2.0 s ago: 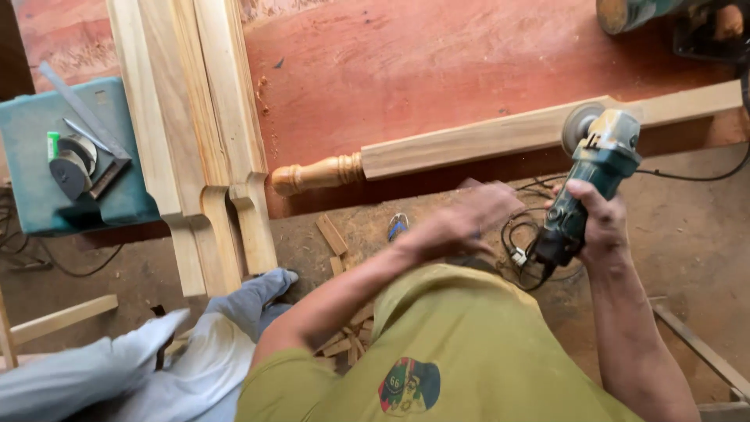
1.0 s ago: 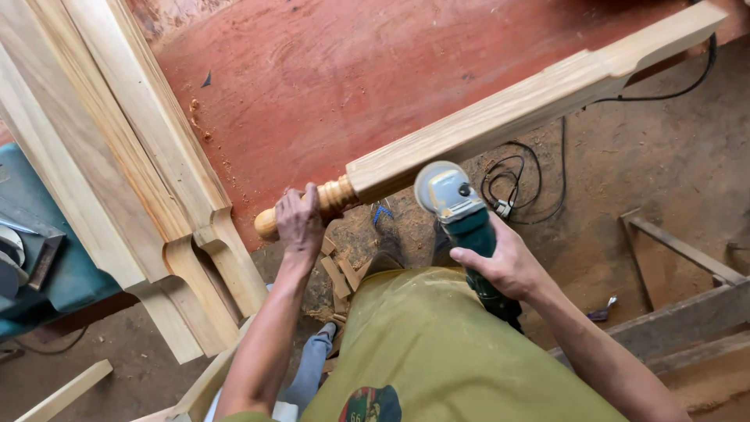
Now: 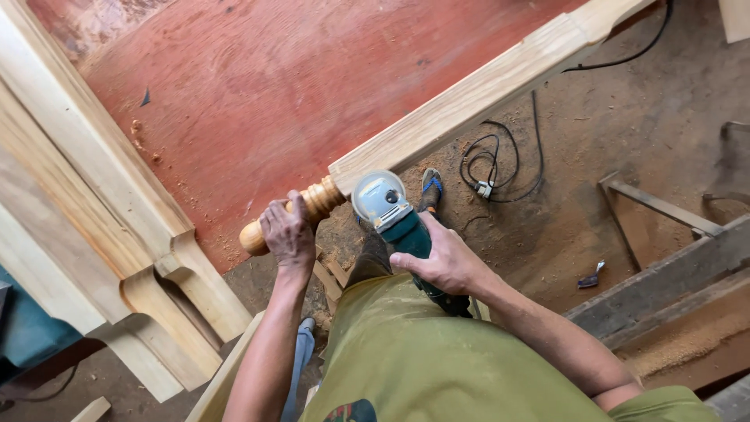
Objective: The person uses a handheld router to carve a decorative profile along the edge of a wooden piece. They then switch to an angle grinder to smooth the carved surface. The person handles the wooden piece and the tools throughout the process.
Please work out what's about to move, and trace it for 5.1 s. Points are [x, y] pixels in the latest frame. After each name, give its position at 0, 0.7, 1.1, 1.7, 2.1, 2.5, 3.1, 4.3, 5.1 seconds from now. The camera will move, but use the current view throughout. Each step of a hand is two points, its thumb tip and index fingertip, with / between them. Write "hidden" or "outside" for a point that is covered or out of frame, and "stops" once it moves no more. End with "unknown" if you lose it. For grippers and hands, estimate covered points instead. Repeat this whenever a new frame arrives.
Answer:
teal angle grinder: [409, 238] [525, 181] [450, 212] [426, 224] [531, 168] [433, 218] [442, 200] [418, 199] [517, 155]
wooden post with turned end: [451, 105] [456, 110] [448, 112] [454, 105] [443, 108] [430, 116] [443, 99] [436, 101] [428, 111]
left hand: [291, 207]/[291, 199] [292, 209]/[292, 200] [289, 206]/[291, 198] [302, 211]/[293, 198] [302, 220]/[286, 201] [288, 215]/[282, 198] [286, 212]/[284, 196] [281, 213]/[284, 190] [301, 221]/[281, 195]
right hand: [392, 255]/[405, 224] [500, 187]/[514, 174] [428, 228]/[446, 206] [411, 241]/[423, 214] [508, 178]/[523, 165] [416, 235]/[429, 206] [427, 215]/[439, 194] [406, 218]/[417, 194] [496, 169]/[505, 152]

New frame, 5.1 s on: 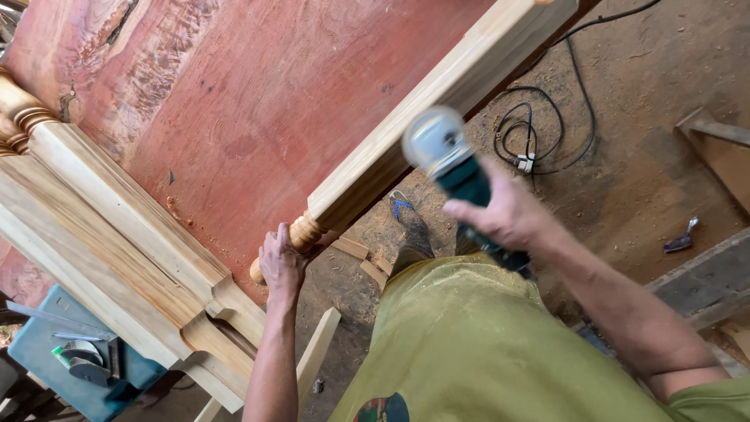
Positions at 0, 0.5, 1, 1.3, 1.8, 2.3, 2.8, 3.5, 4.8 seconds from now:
teal angle grinder: [464, 184] [435, 211] [452, 196] [433, 206] [505, 159] [471, 173] [628, 115] [546, 97] [593, 196]
wooden post with turned end: [416, 117] [424, 117] [426, 111] [422, 113] [418, 114] [434, 105] [439, 113] [435, 119] [417, 87]
left hand: [312, 250]/[288, 233] [314, 250]/[290, 231] [310, 252]/[288, 231] [317, 251]/[288, 229] [309, 256]/[287, 229] [317, 245]/[287, 230] [327, 253]/[294, 234] [320, 246]/[289, 224] [346, 195]/[306, 165]
right hand: [436, 209]/[459, 178] [419, 233]/[437, 203] [429, 219]/[449, 189] [420, 230]/[434, 199] [478, 175]/[498, 153] [459, 194]/[468, 167] [588, 128]/[611, 100] [524, 107]/[539, 89] [559, 201]/[577, 176]

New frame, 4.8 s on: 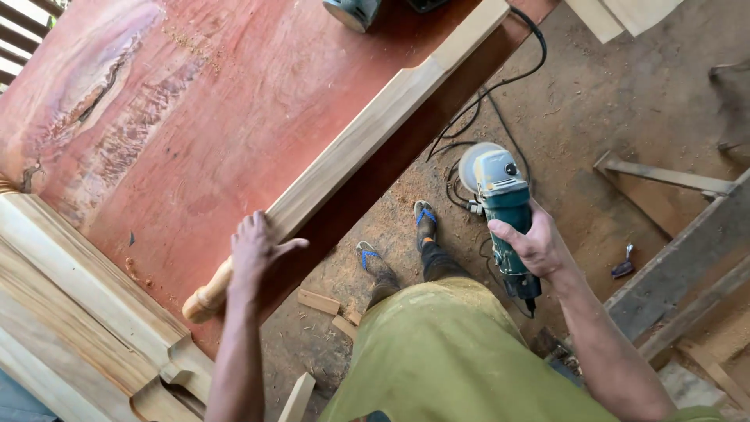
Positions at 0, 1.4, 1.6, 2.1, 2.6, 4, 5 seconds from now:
teal angle grinder: [506, 219] [442, 216] [458, 214] [634, 31] outside hidden hidden
wooden post with turned end: [357, 143] [322, 156] [322, 156] [322, 156] [323, 151] [340, 127] [199, 137]
left hand: [304, 239]/[267, 215] [426, 308]/[428, 287] [427, 284]/[446, 283] [476, 151]/[466, 99] [334, 157]/[324, 137] [298, 189]/[314, 201] [271, 329]/[262, 269]
right hand: [480, 225]/[493, 205] [438, 213]/[437, 210] [454, 205]/[448, 205] [661, 25]/[603, 22] outside unknown

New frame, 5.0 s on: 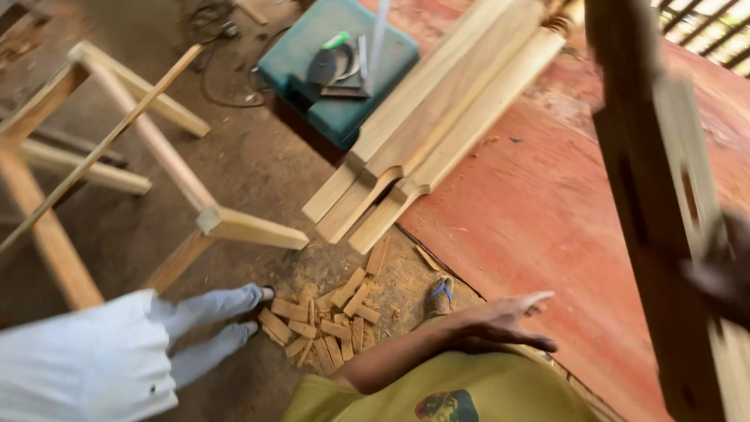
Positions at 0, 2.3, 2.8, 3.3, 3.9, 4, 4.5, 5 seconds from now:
wooden post with turned end: [668, 223] [503, 101] stops
left hand: [551, 349]/[550, 296] outside unknown
right hand: [674, 264]/[711, 219] [651, 398]/[639, 375] outside outside outside outside outside outside

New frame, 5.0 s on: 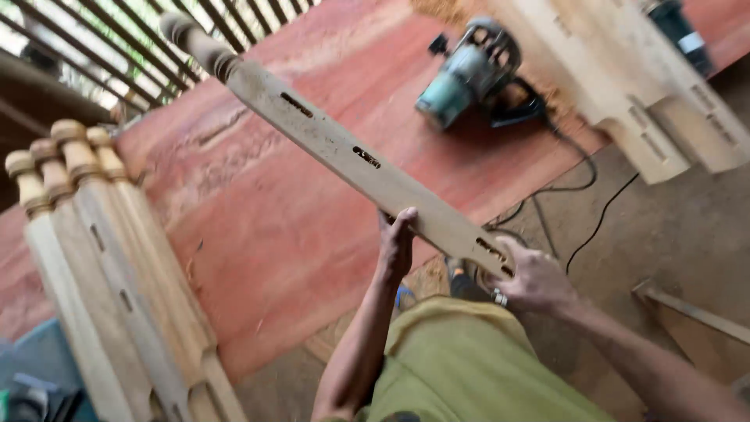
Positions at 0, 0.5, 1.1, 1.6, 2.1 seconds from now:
wooden post with turned end: [357, 158] [351, 222] [321, 199] [304, 197] [323, 180]
left hand: [416, 204]/[399, 192] [351, 239]/[323, 205] [333, 208]/[310, 206] [249, 201]/[233, 216] [360, 202]/[313, 184]
right hand: [484, 277]/[498, 239] [514, 260]/[495, 227] [539, 159]/[575, 117] [518, 220]/[525, 192] [532, 149]/[512, 116]

